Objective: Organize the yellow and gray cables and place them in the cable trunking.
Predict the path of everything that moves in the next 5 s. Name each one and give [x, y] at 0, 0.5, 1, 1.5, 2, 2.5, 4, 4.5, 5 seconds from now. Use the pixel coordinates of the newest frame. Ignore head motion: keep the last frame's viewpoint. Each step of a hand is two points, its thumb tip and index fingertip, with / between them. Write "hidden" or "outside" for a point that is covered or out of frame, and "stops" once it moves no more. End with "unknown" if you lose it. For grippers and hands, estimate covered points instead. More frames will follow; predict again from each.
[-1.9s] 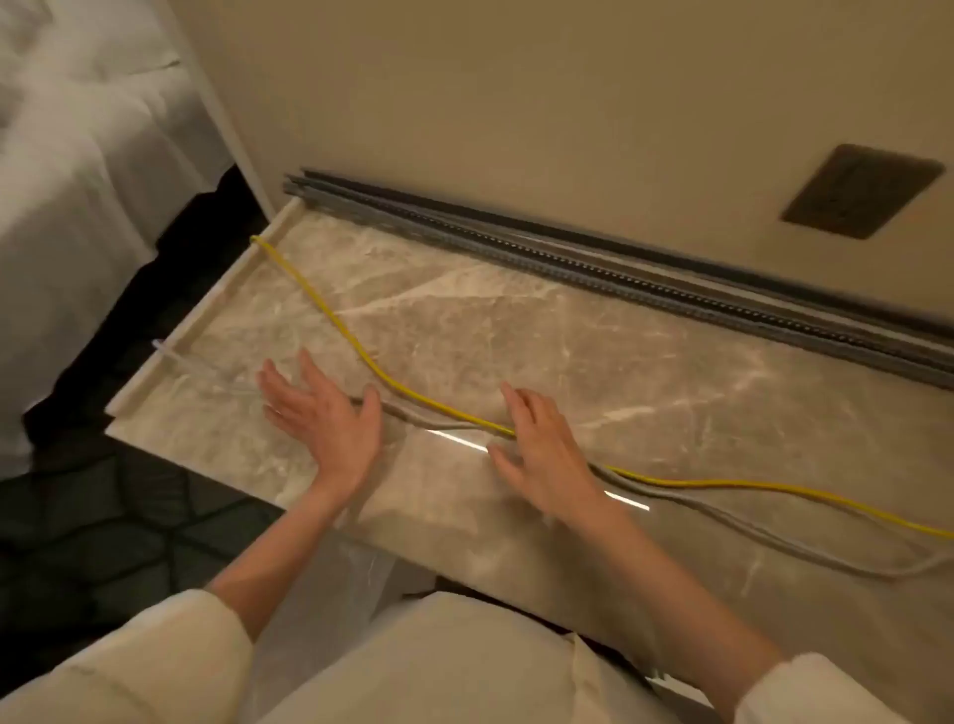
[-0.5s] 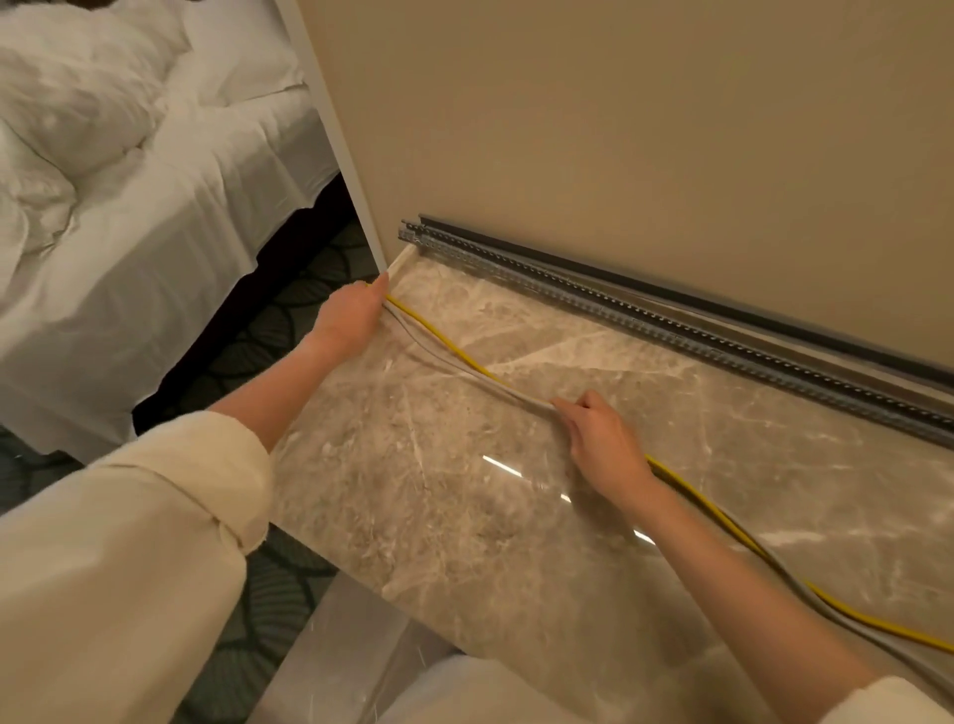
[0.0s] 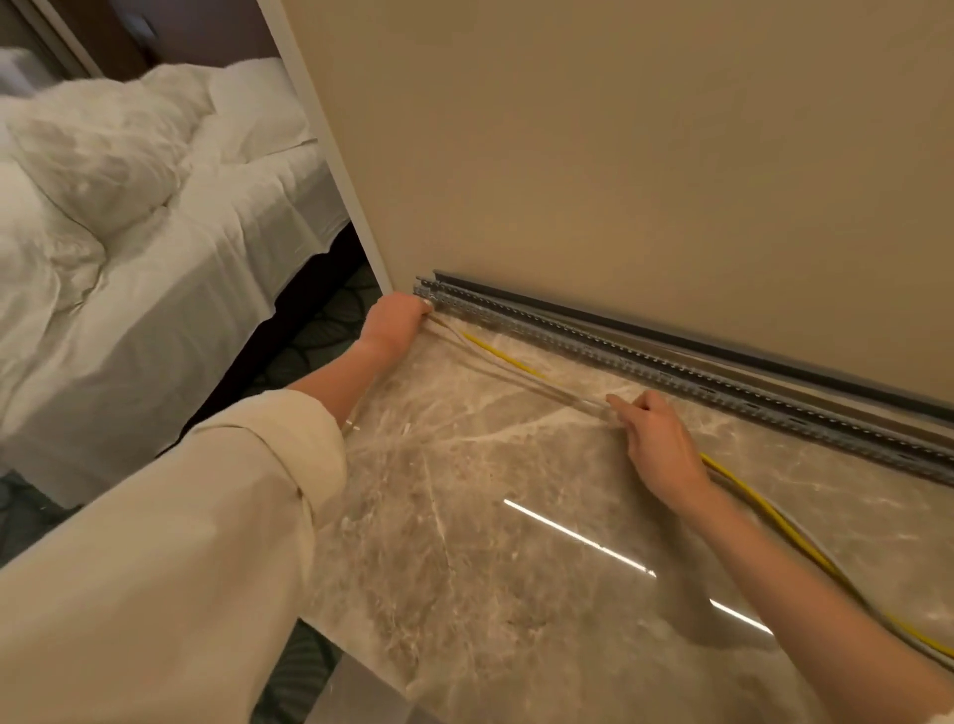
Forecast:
yellow and gray cables: [723, 473] [730, 440] [768, 474] [722, 449] [729, 461] [765, 419] [776, 407] [777, 404] [797, 413]
left hand: [416, 314]/[424, 316] [432, 315]/[439, 301] [670, 436]/[684, 401] [924, 578]/[931, 540] [908, 570]/[908, 551] [903, 468]/[900, 462] [922, 454]/[910, 450] outside/[930, 459] outside
right hand: [625, 419]/[610, 395] [626, 401]/[621, 382] [809, 526]/[835, 480] outside outside outside outside outside outside

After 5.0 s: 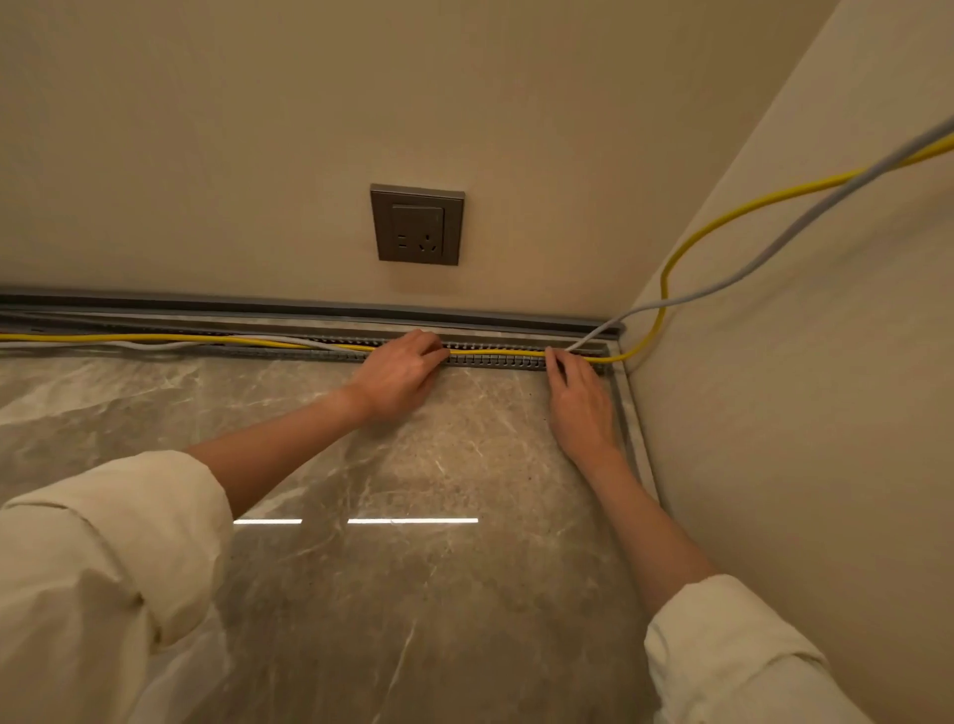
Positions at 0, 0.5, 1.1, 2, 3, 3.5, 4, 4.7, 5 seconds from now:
yellow and gray cables: [261, 342] [271, 343] [274, 342] [271, 341] [219, 343] [205, 342] [202, 343] [212, 338] [213, 341]
left hand: [437, 371]/[443, 352] [429, 382]/[439, 355] [433, 380]/[444, 349] [422, 382]/[443, 342] [351, 397]/[369, 349] [117, 391]/[134, 339] [7, 347]/[19, 315] outside/[5, 309] outside/[4, 320]
right hand: [565, 400]/[556, 354] [572, 404]/[563, 360] [599, 363]/[596, 362] [615, 340]/[604, 345] [487, 390]/[485, 355] [296, 387]/[269, 333] [182, 361]/[167, 328] [143, 335]/[156, 327] [151, 341]/[161, 326]

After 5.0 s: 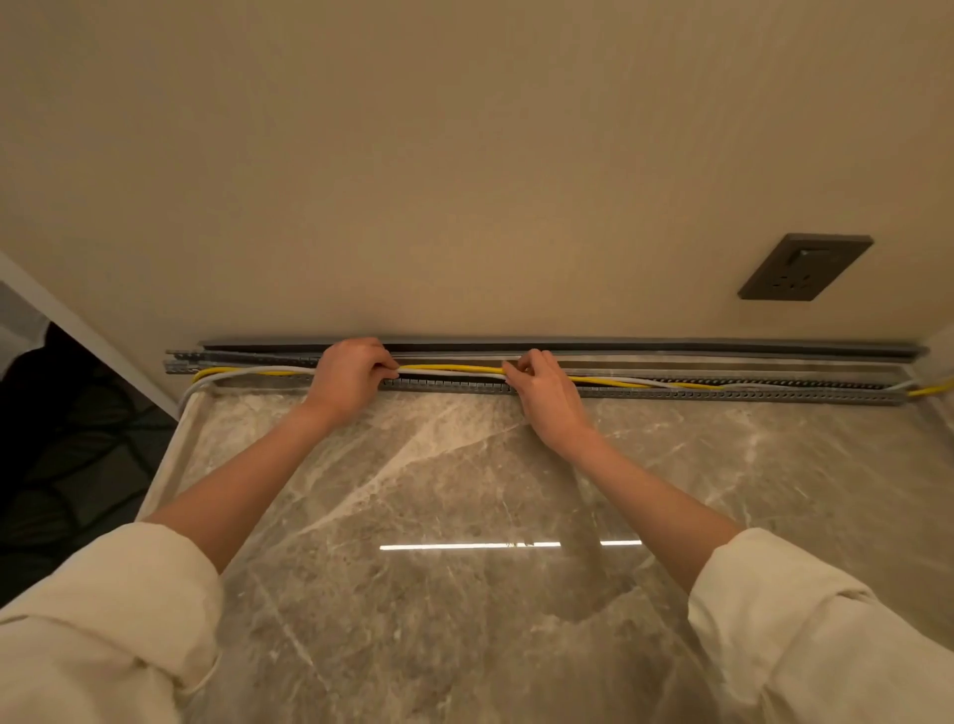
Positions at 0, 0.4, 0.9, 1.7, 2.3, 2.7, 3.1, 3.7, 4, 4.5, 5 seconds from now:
yellow and gray cables: [581, 379] [581, 384] [577, 382] [489, 378] [484, 377] [484, 377] [487, 376] [487, 376] [487, 377] [491, 376] [504, 377]
left hand: [390, 367]/[394, 367] [384, 366]/[395, 369] [383, 377]/[391, 370] [166, 404]/[169, 394] [177, 401]/[192, 399] [155, 372]/[165, 375] [147, 344]/[167, 348] [158, 343]/[173, 347] [187, 355]/[198, 352] [183, 378]/[200, 356] [229, 407]/[230, 366]
right hand: [513, 381]/[514, 367] [504, 379]/[511, 377] [488, 396]/[491, 366] [329, 376]/[316, 354] [361, 387]/[299, 347] [367, 383]/[305, 345] [364, 384]/[307, 343] [363, 386]/[306, 349] [362, 388]/[308, 353] [359, 382]/[306, 357] [411, 388]/[381, 347]

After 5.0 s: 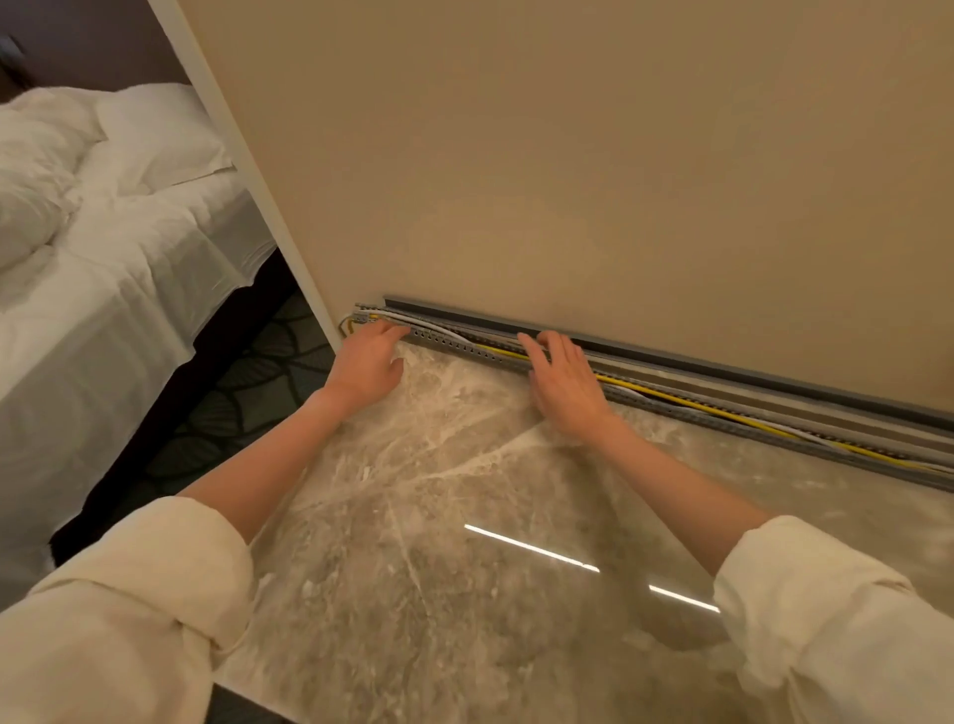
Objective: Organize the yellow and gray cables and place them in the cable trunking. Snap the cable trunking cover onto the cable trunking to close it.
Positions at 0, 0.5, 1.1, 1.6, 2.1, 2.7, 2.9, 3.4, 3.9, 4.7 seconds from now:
yellow and gray cables: [641, 390] [720, 415] [720, 415] [720, 415] [720, 415] [720, 415] [720, 415] [720, 415] [720, 415] [769, 417]
long gray trunking cover: [656, 358] [656, 358] [656, 358] [604, 354] [599, 350] [584, 334] [590, 361] [592, 372] [589, 374] [599, 368]
left hand: [395, 358]/[402, 324] [597, 370]/[607, 335] [830, 413]/[840, 382] [842, 414]/[842, 398] [810, 404]/[837, 389] [797, 393]/[806, 383] [795, 417]/[794, 406] outside/[950, 453] outside outside
right hand: [547, 379]/[529, 335] [796, 451]/[809, 411] outside outside outside outside outside outside outside outside

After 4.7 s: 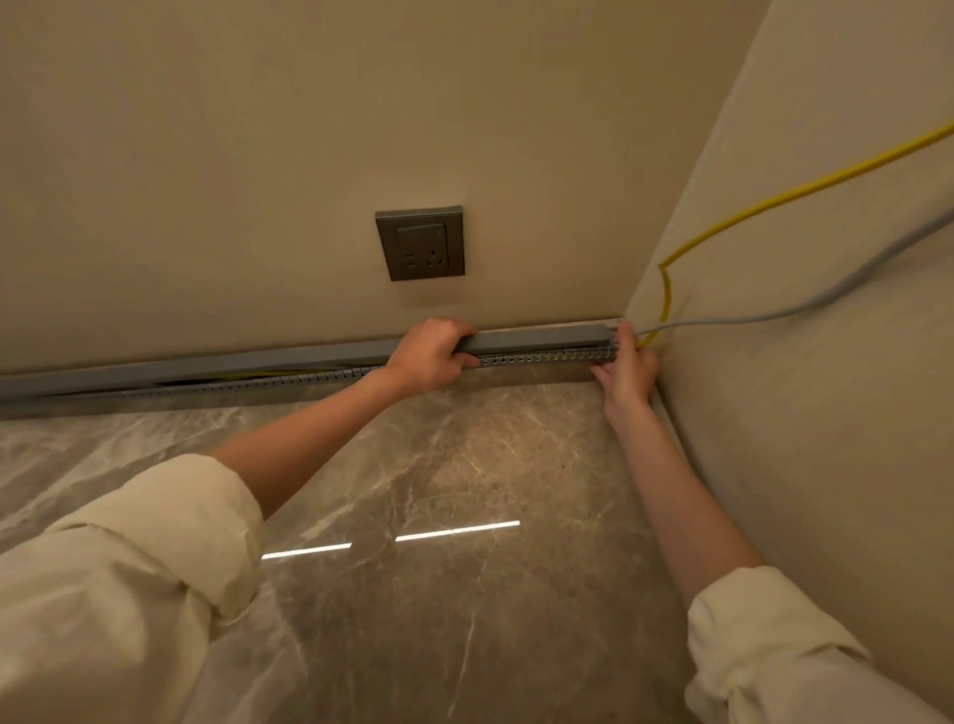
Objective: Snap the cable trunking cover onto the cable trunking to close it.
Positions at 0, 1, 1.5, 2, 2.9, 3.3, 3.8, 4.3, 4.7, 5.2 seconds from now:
yellow and gray cables: [268, 375] [213, 366] [189, 368] [242, 349] [243, 362] [241, 366] [231, 368] [249, 379] [235, 389] [176, 406]
gray slotted cable trunking: [261, 385] [233, 369] [221, 369] [249, 360] [250, 373] [242, 377] [237, 378] [255, 387] [255, 396] [239, 403]
long gray trunking cover: [261, 363] [243, 345] [233, 346] [258, 332] [257, 345] [248, 353] [238, 355] [255, 366] [251, 375] [221, 385]
left hand: [476, 360]/[468, 353] [445, 339]/[446, 312] [450, 334]/[456, 319] [462, 317]/[467, 298] [463, 349]/[465, 308] [449, 353]/[451, 326] [454, 354]/[454, 328] [462, 370]/[461, 338] [419, 379]/[412, 356] [332, 398]/[329, 369]
right hand: [619, 324]/[609, 335] [632, 284]/[572, 273] [632, 284]/[590, 295] [663, 279]/[596, 289] [620, 302]/[590, 308] [619, 309]/[589, 316] [612, 324]/[581, 314] [536, 333]/[545, 349] [576, 341]/[586, 357] [519, 369]/[565, 367]

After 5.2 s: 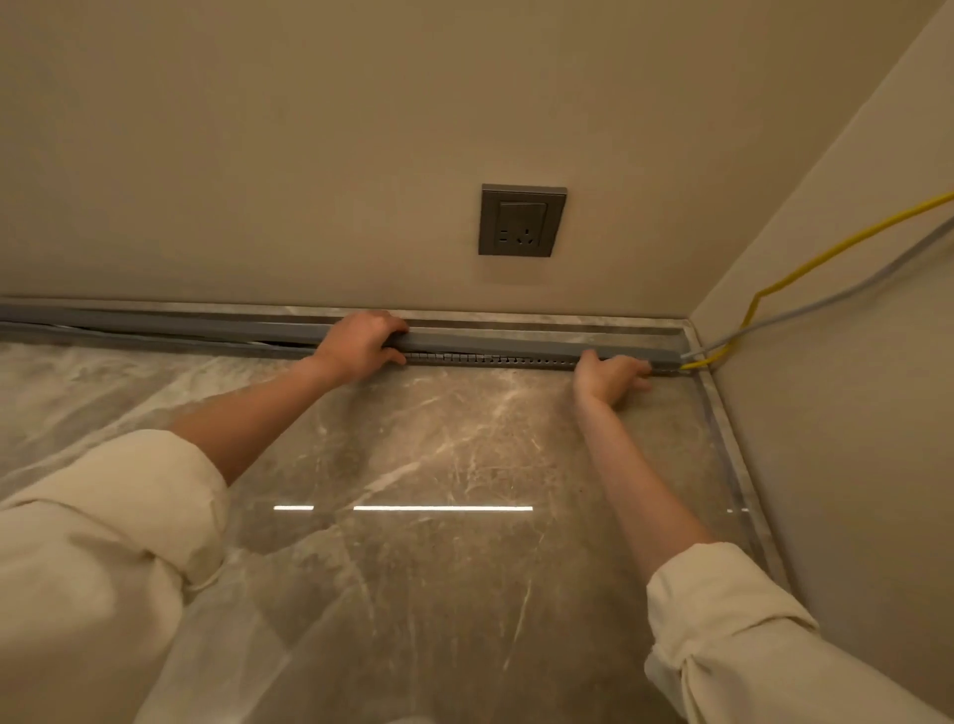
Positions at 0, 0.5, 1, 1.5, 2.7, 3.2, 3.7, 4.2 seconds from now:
yellow and gray cables: [276, 346] [235, 347] outside outside outside outside outside hidden
gray slotted cable trunking: [306, 354] [301, 356] [299, 358] [279, 356] [269, 358] [269, 357] [41, 332] outside
long gray trunking cover: [306, 333] [308, 339] [299, 340] [278, 338] [267, 340] [266, 340] [262, 338] [229, 322]
left hand: [405, 360]/[402, 332] [391, 370]/[377, 345] [160, 346]/[166, 306] [107, 339]/[111, 315] [110, 336]/[108, 318] outside/[7, 302] outside outside
right hand: [587, 356]/[631, 360] [442, 372]/[437, 339] [378, 377]/[398, 342] [181, 334]/[197, 303] [142, 350]/[158, 322] [123, 342]/[137, 322] [66, 334]/[73, 327] [15, 332]/[41, 315]

